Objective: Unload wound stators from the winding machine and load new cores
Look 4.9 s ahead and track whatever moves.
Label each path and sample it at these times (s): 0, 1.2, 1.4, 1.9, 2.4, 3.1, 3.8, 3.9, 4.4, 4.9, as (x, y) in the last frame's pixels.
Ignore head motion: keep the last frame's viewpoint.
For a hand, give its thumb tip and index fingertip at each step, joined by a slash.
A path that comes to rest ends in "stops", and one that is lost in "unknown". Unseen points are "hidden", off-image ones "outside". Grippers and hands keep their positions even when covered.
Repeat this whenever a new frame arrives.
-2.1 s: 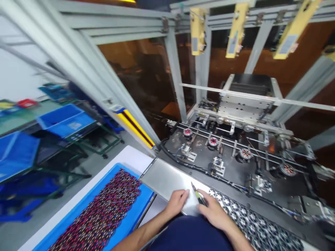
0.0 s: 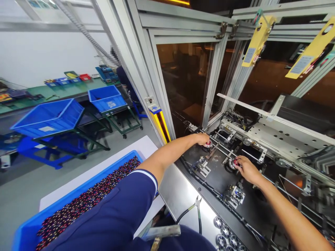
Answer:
red wound stator: (207, 144) hidden hidden hidden hidden hidden hidden hidden (174, 180) (174, 180)
red wound stator: (237, 162) (182, 186) stops
copper wound stator: (274, 196) (274, 196) (274, 196) (274, 197) (274, 197) outside outside outside (171, 189) (171, 189)
copper wound stator: outside outside outside (329, 241) (328, 241) (326, 239) outside outside (195, 221) (175, 221)
left hand: (214, 142)/(214, 138) (198, 181)/(200, 174) (256, 186)/(258, 181) (271, 201)/(276, 196) (274, 202)/(278, 197) outside outside outside (174, 195)/(171, 186) (173, 201)/(172, 191)
right hand: (232, 164)/(233, 161) (251, 229)/(247, 215) (333, 236)/outside (329, 246)/(328, 237) (326, 246)/(324, 236) (324, 243)/(324, 237) (328, 233)/(334, 238) outside (195, 228)/(194, 223) (189, 215)/(193, 205)

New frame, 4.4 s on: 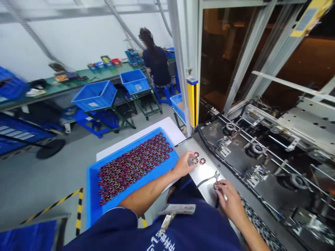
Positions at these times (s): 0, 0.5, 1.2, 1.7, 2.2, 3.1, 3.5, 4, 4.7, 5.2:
copper wound stator: (217, 186) (198, 184) (202, 182) (199, 173) (196, 166) stops
bare steel stator core: hidden hidden hidden (230, 223) (226, 199) (223, 197) (237, 131) (230, 126) stops
left hand: (199, 164)/(196, 157) (195, 170)/(195, 163) (203, 186)/(206, 176) (201, 179)/(203, 169) (224, 192)/(229, 191) (220, 204)/(227, 192) (197, 150)/(198, 145) (196, 159)/(195, 149) stops
right hand: (217, 191)/(216, 188) (211, 182)/(214, 176) (245, 243)/(249, 236) (229, 225)/(231, 220) (224, 203)/(224, 193) (226, 205)/(220, 212) (239, 133)/(235, 139) (227, 127)/(227, 125) (226, 129)/(227, 128) (229, 135)/(228, 128)

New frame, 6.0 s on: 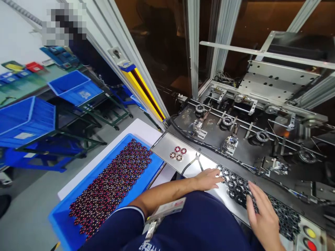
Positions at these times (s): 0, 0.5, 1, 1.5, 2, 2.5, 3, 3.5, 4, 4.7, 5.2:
bare steel stator core: hidden (225, 189) (216, 189) (229, 118) (227, 121) stops
bare steel stator core: hidden hidden hidden hidden hidden hidden (226, 189) (225, 189) (232, 202) (265, 136) (260, 136)
left hand: (219, 189)/(223, 182) (224, 196)/(222, 185) (215, 196)/(220, 183) (207, 163)/(208, 156) (205, 165)/(205, 160) (208, 172)/(209, 167) (224, 198)/(231, 197) (227, 199)/(224, 185) (235, 215)/(236, 199) (218, 179)/(220, 169) (223, 190)/(225, 182)
right hand: (248, 198)/(248, 184) (226, 193)/(222, 186) (221, 192)/(213, 192) (231, 121)/(230, 127) (225, 122)/(225, 121) (224, 122)/(224, 121) (224, 118)/(228, 118) (235, 199)/(231, 181) (244, 205)/(232, 205) (264, 134)/(266, 136) (258, 138)/(258, 135)

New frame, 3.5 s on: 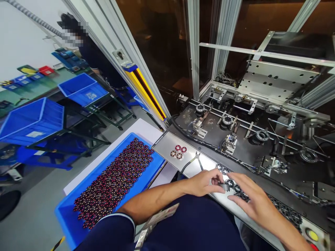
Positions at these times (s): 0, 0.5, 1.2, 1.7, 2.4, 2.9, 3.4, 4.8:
bare steel stator core: (222, 186) (228, 197) (265, 135) stops
bare steel stator core: hidden hidden hidden hidden (224, 181) (235, 194) (239, 203) (305, 158)
left hand: (225, 195)/(222, 183) (230, 209)/(232, 194) (216, 176)/(218, 167) (222, 188)/(224, 180) (226, 189)/(224, 182) (239, 205)/(236, 189) (241, 215)/(245, 201) (195, 152)/(192, 140)
right hand: (232, 195)/(228, 178) (239, 200)/(228, 200) (263, 133)/(265, 136) (258, 137)/(258, 135) (269, 148)/(269, 140) (245, 205)/(240, 192) (244, 208)/(236, 215) (307, 155)/(308, 150)

